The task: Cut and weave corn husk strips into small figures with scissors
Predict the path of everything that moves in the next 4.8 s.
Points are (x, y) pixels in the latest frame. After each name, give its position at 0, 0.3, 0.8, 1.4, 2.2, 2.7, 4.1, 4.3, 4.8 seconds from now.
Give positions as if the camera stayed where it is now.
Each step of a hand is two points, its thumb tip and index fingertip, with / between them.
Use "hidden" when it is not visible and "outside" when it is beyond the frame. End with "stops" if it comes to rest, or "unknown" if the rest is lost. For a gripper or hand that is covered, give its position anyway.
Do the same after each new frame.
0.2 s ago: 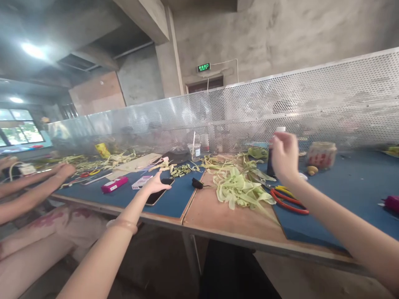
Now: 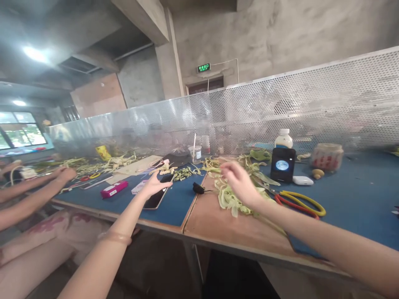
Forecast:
black smartphone with gold edge: (166, 191) (184, 177) (195, 168) (204, 170) (204, 174) (204, 175) stops
right hand: (223, 171)/(219, 169) (186, 188)/(183, 180) (195, 184)/(193, 173) (206, 185)/(201, 175) (210, 185)/(202, 178) (211, 184)/(203, 179) (212, 186)/(203, 179) (212, 186)/(204, 180) (212, 178)/(202, 180)

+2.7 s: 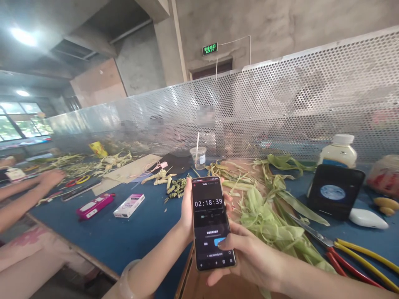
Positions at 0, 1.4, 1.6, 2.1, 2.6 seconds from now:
left hand: (191, 179)/(224, 181) (207, 195)/(215, 179) (208, 196)/(215, 179) (213, 201)/(213, 177) (206, 190)/(212, 178)
right hand: (224, 250)/(209, 231) (227, 253)/(210, 231) (226, 253)/(211, 232) (225, 232)/(208, 231) (226, 222)/(204, 234)

